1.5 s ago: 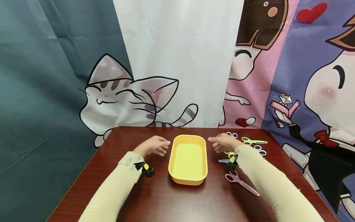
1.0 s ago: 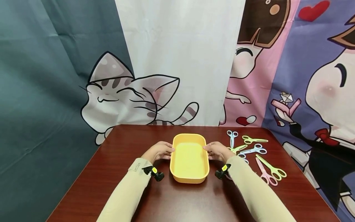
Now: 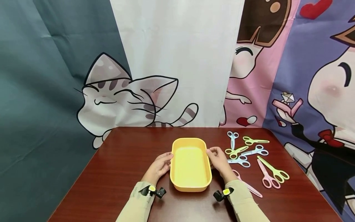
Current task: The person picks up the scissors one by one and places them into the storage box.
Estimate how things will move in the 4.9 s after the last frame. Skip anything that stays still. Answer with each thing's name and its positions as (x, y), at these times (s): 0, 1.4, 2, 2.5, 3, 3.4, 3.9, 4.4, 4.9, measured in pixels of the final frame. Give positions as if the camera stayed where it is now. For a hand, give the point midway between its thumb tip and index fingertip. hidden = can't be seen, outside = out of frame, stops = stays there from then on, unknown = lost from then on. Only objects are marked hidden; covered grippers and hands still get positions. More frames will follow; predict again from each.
blue scissors: (237, 161) (232, 163) (233, 163) (222, 151) (195, 139) (184, 148) (184, 154) stops
right hand: (209, 150) (234, 165) (234, 164) (223, 151) (198, 140) (188, 148) (188, 153) stops

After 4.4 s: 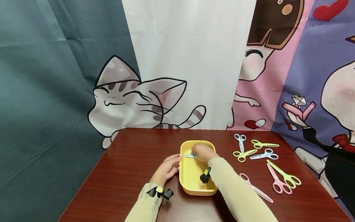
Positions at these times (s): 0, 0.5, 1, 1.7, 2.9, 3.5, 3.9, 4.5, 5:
green scissors: (245, 154) (245, 154) (245, 154) (245, 154) (244, 156) (221, 141) (200, 144) (193, 161) (192, 163)
right hand: (196, 157) (196, 158) (198, 151) (234, 144) (246, 156) (224, 144) (205, 147) (199, 162) (199, 164)

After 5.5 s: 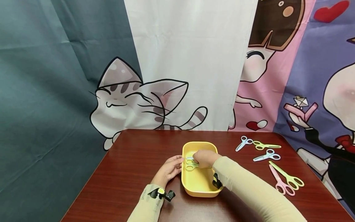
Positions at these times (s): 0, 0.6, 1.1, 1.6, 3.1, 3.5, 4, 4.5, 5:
blue scissors: (267, 155) (267, 155) (267, 155) hidden (261, 154) (244, 147) (213, 149) (197, 160) (198, 169)
right hand: (200, 166) (199, 166) (200, 158) (226, 142) (265, 155) (249, 147) (217, 151) (202, 163) (204, 172)

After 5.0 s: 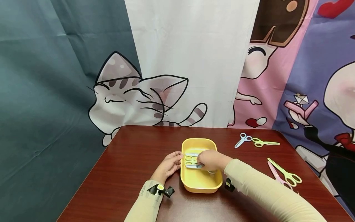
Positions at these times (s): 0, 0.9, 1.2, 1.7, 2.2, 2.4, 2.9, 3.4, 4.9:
pink scissors: (253, 185) (253, 185) (253, 185) (253, 185) (253, 185) (253, 185) (253, 184) (247, 174) (196, 177)
right hand: (203, 168) (201, 171) (202, 171) (203, 164) (226, 147) (239, 153) (253, 186) (249, 177) (200, 176)

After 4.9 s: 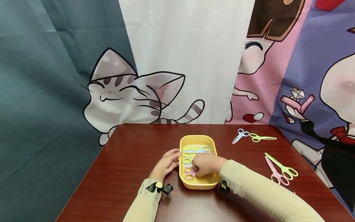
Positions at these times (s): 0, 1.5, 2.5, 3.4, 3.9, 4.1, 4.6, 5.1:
right hand: (199, 174) (198, 175) (199, 166) (228, 145) (247, 143) (243, 142) (238, 138) (243, 138)

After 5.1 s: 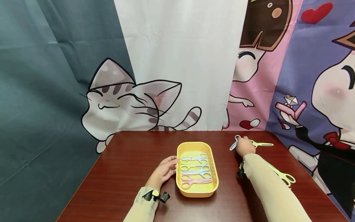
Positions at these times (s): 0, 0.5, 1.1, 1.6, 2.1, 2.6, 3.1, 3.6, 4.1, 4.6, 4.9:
green scissors: (260, 144) (254, 144) (254, 146) (254, 142) (229, 129) (192, 132) (187, 151) (188, 157) (188, 158) (192, 157) (192, 157)
right hand: (240, 144) (260, 144) (262, 148) (261, 144) (235, 133) (196, 137) (192, 154) (192, 160) (192, 160) (197, 141) (214, 135)

